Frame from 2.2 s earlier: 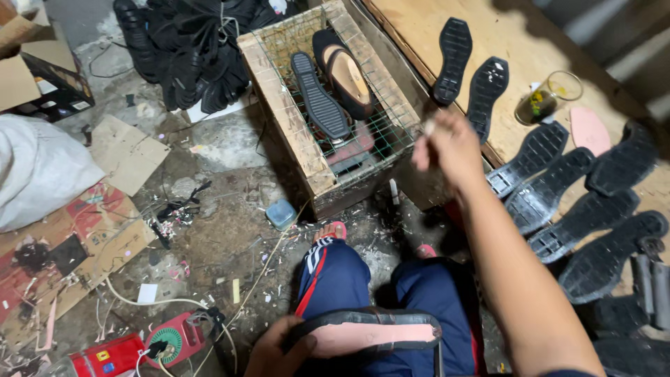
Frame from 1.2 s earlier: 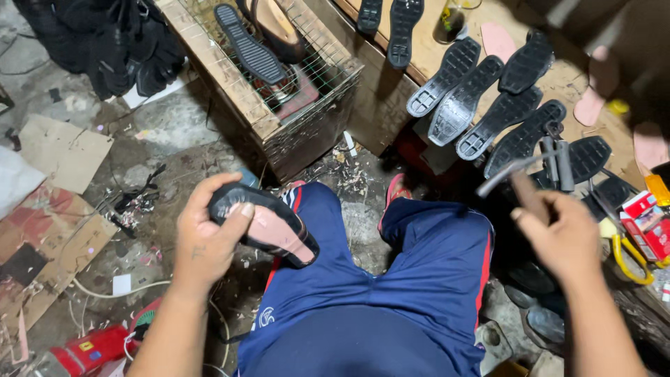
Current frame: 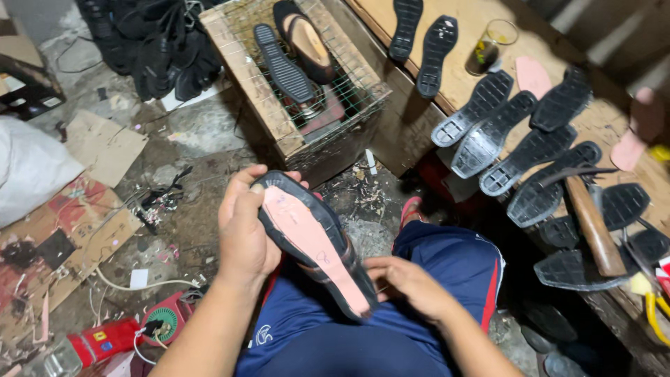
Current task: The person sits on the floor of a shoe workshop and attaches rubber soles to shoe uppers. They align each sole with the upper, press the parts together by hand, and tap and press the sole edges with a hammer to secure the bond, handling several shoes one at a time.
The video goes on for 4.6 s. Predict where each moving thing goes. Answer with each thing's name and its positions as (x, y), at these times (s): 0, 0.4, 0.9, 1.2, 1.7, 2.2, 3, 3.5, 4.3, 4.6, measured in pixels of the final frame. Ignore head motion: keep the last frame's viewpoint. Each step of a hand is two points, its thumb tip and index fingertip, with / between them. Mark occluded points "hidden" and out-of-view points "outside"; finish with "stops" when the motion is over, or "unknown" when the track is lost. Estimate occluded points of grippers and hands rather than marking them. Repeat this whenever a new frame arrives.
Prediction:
black strapped shoe with pink underside: (314, 243) (339, 256) (361, 135) (351, 101) (338, 103) (335, 109) stops
black ribbed rubber sole: (284, 64) (284, 64) (284, 64) (284, 64) (284, 64) (284, 64) (284, 64) (284, 64) (281, 54) (267, 49)
left hand: (262, 190)/(266, 170) (279, 196)/(293, 183) (293, 200)/(287, 188) (286, 198)/(282, 187) (289, 198)/(285, 188) (294, 197)/(290, 186) (310, 198)/(306, 186) (287, 171)/(287, 165) (320, 81)/(285, 47) (266, 40)/(250, 28)
right hand: (394, 268)/(370, 264) (388, 277)/(351, 255) (360, 160)/(368, 123) (326, 118)/(366, 102) (293, 122)/(348, 106) (303, 137)/(344, 115) (451, 227)/(462, 215) (470, 241)/(482, 233) (452, 226)/(463, 221) (446, 227)/(458, 219)

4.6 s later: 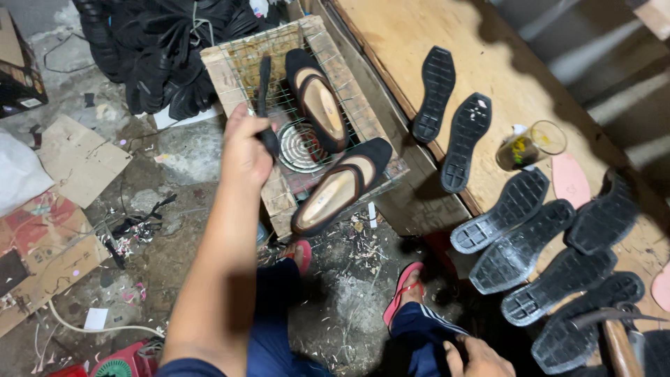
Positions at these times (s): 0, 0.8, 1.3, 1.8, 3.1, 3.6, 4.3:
black ribbed rubber sole: (265, 108) (235, 170) (282, 141) (285, 146) (285, 151) stops
left hand: (263, 112)/(247, 88) (234, 159)/(230, 156) (258, 152)/(266, 150) (242, 148)/(264, 145) (235, 153)/(258, 146) (238, 157)/(244, 157) (256, 159)/(249, 145)
right hand: (445, 345)/(460, 336) (378, 147)/(390, 127) (383, 219)/(388, 204) (417, 333)/(427, 318) (390, 300)/(408, 272) (287, 210)/(297, 179) (285, 211)/(298, 184)

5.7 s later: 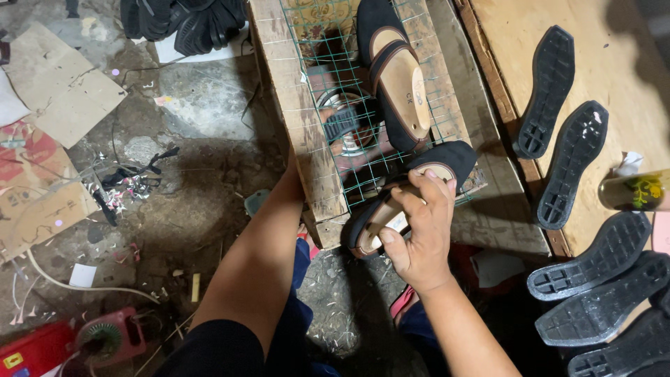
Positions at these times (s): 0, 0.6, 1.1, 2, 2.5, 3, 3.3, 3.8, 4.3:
black ribbed rubber sole: (340, 123) (334, 111) (341, 114) (329, 117) (326, 113) stops
left hand: (311, 120)/(328, 116) (296, 119)/(316, 123) (303, 119)/(319, 121) (299, 125)/(295, 116) (292, 119)/(285, 115) (293, 116)/(290, 109) (293, 118)/(287, 111) (293, 119)/(286, 115) (288, 109)/(289, 103)

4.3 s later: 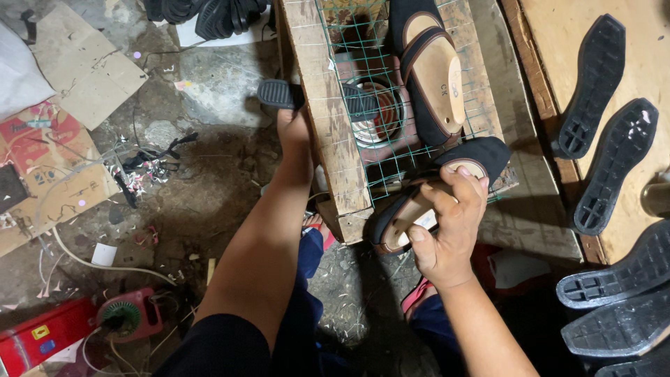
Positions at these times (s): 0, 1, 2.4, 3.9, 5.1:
black ribbed rubber sole: (351, 101) (369, 104) (373, 122) hidden (368, 111)
left hand: (313, 99)/(313, 92) (359, 101)/(365, 102) (324, 103)/(343, 104) (338, 114)/(343, 116) (336, 105)/(334, 87)

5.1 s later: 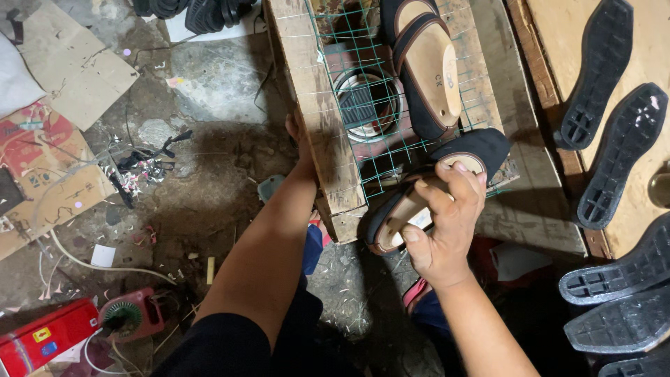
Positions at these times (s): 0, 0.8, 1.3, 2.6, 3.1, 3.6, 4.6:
left hand: (324, 99)/(322, 80) (339, 117)/(316, 83) (334, 111)/(304, 77) (369, 126)/(347, 92) (383, 131)/(364, 98) (374, 128)/(363, 106) (324, 101)/(339, 104)
right hand: (405, 228)/(423, 184) (404, 228)/(421, 184) (406, 229)/(421, 185) (404, 230)/(419, 186) (408, 229)/(423, 186) (407, 228)/(422, 184) (569, 145)/(599, 117)

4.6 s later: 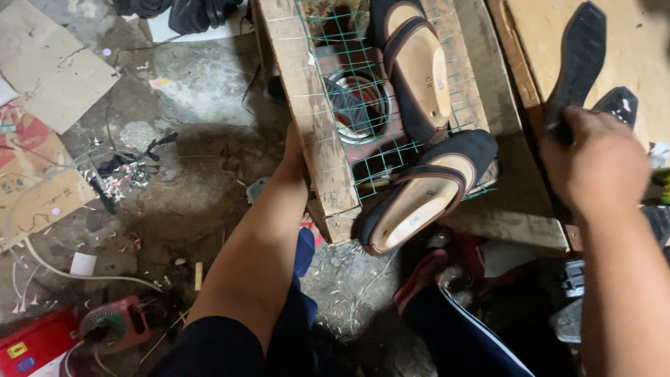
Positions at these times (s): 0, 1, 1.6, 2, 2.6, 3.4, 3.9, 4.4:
black strapped shoe with pink underside: (428, 192) (428, 192) (434, 188) (415, 165) (338, 337) outside outside outside
black ribbed rubber sole: (343, 105) (252, 93) (541, 290) outside outside outside outside outside
black ribbed rubber sole: (575, 71) (369, 67) (358, 79) stops
left hand: (314, 102)/(330, 106) (257, 99)/(256, 99) (445, 297)/(427, 223) (415, 215)/(396, 192) (324, 372)/(359, 355) outside outside outside
right hand: (550, 144)/(576, 118) outside (534, 323)/(548, 269) outside outside outside outside outside

